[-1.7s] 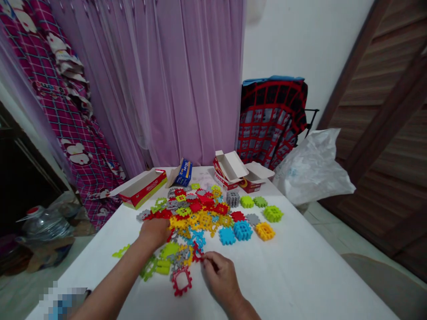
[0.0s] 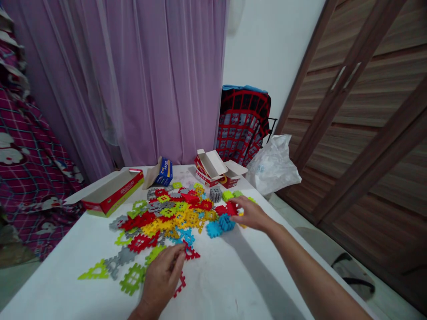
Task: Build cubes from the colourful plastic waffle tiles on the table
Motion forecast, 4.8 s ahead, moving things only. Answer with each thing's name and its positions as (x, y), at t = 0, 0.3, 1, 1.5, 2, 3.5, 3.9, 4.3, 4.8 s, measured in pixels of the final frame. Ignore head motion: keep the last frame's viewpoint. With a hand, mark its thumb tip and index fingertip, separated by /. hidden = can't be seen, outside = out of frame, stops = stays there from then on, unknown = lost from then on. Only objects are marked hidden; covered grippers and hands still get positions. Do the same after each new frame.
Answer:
solid red square tile: (232, 208) (232, 202) (226, 205) (222, 209) stops
left hand: (182, 254)/(184, 246) (157, 244)/(158, 237) stops
right hand: (230, 220)/(226, 204) (232, 210)/(229, 198) (228, 212)/(221, 202) (230, 210)/(220, 204) (228, 209)/(221, 206) (235, 218)/(230, 208) (230, 234)/(240, 215) (227, 231)/(240, 214) (228, 231)/(239, 215)

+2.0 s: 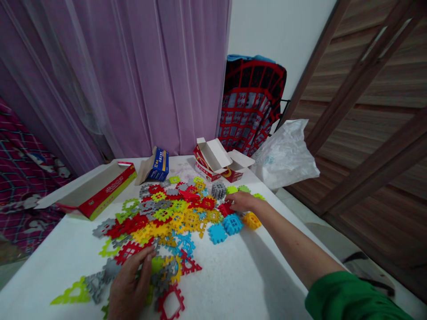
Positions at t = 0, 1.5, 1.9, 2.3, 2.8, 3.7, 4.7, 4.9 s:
stack of blue tiles: (232, 224) (232, 224) (232, 224) (233, 223) (233, 224) (236, 229) (272, 215) (271, 215)
right hand: (233, 207)/(224, 203) (243, 220)/(236, 207) (236, 238)/(248, 216) (232, 233)/(247, 215) (233, 233)/(246, 215) (236, 238)/(247, 221) (270, 222)/(283, 208) (268, 222)/(281, 209)

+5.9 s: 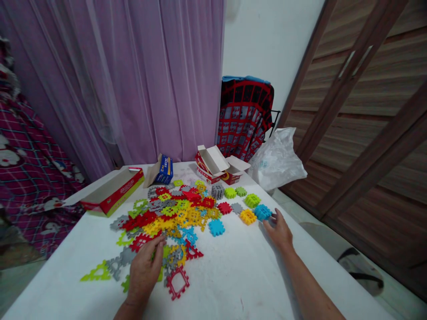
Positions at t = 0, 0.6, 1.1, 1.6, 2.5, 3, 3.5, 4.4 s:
blue square window tile: (189, 235) (189, 235) (189, 235) (190, 233) (189, 241) (187, 237) (191, 244) (264, 208)
left hand: (162, 245)/(164, 238) (161, 245)/(165, 239) (178, 268)/(180, 256) (177, 257)/(178, 246) (184, 241)/(181, 249) (183, 240)/(180, 248) (190, 245)/(187, 252) (173, 268)/(175, 259)
right hand: (264, 220)/(274, 209) (245, 232)/(241, 223) (198, 243)/(191, 240) (197, 230)/(194, 232) (198, 227)/(194, 226) (195, 239)/(192, 224) (198, 251)/(186, 233) (269, 217)/(258, 204)

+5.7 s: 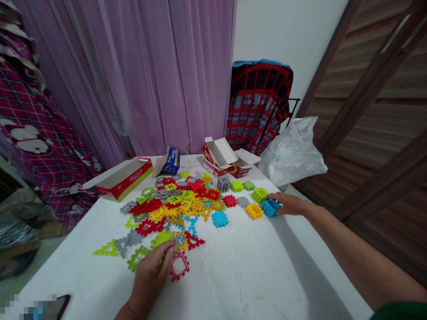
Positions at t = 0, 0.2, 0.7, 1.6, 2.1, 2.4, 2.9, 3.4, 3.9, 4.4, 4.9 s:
lime green square window tile: (173, 199) (173, 199) (173, 199) (173, 199) (173, 199) (173, 199) (173, 202) (176, 224) (169, 234) (173, 236) (247, 190)
left hand: (173, 251)/(175, 244) (172, 251)/(175, 244) (173, 250)/(175, 244) (172, 250)/(175, 244) (170, 238)/(174, 234) (166, 236)/(170, 234) (163, 235)/(169, 235) (161, 234)/(168, 231) (166, 234)/(167, 232) (170, 237)/(169, 236) (166, 239)/(169, 235)
right hand: (278, 213)/(264, 201) (278, 213)/(264, 200) (278, 214)/(264, 200) (267, 190)/(263, 190) (216, 205)/(212, 205) (188, 206)/(185, 199) (179, 208)/(177, 206) (191, 229)/(183, 224) (183, 242)/(172, 240) (178, 246)/(172, 223) (245, 199)/(239, 184)

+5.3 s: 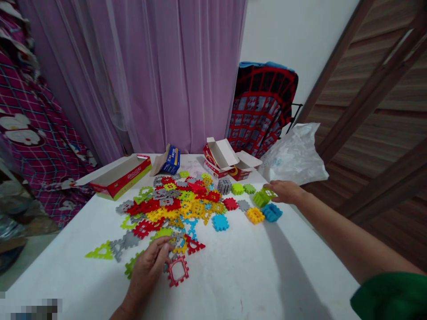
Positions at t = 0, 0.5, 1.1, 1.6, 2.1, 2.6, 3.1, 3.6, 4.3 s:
left hand: (168, 245)/(171, 241) (169, 246)/(171, 241) (169, 247)/(170, 242) (168, 247)/(170, 242) (168, 247)/(170, 241) (167, 244)/(169, 239) (159, 243)/(162, 237) (163, 244)/(165, 238) (163, 244)/(164, 239)
right hand: (273, 198)/(263, 189) (270, 199)/(258, 191) (270, 200)/(258, 190) (270, 200)/(258, 190) (275, 192)/(260, 183) (275, 190)/(269, 187) (214, 238)/(206, 234) (288, 228)/(278, 223) (279, 223)/(271, 222)

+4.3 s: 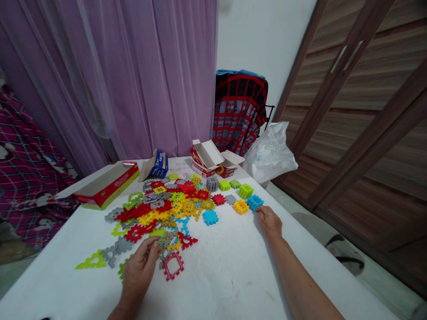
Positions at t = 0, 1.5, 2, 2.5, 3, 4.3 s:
left hand: (157, 244)/(158, 240) (158, 244)/(158, 240) (157, 245)/(158, 240) (158, 244)/(159, 240) (154, 242)/(158, 238) (163, 210)/(165, 201)
right hand: (262, 211)/(255, 212) (262, 211)/(257, 211) (265, 209)/(260, 208) (266, 211)/(262, 210) (240, 217)/(235, 215) (225, 223)/(219, 220)

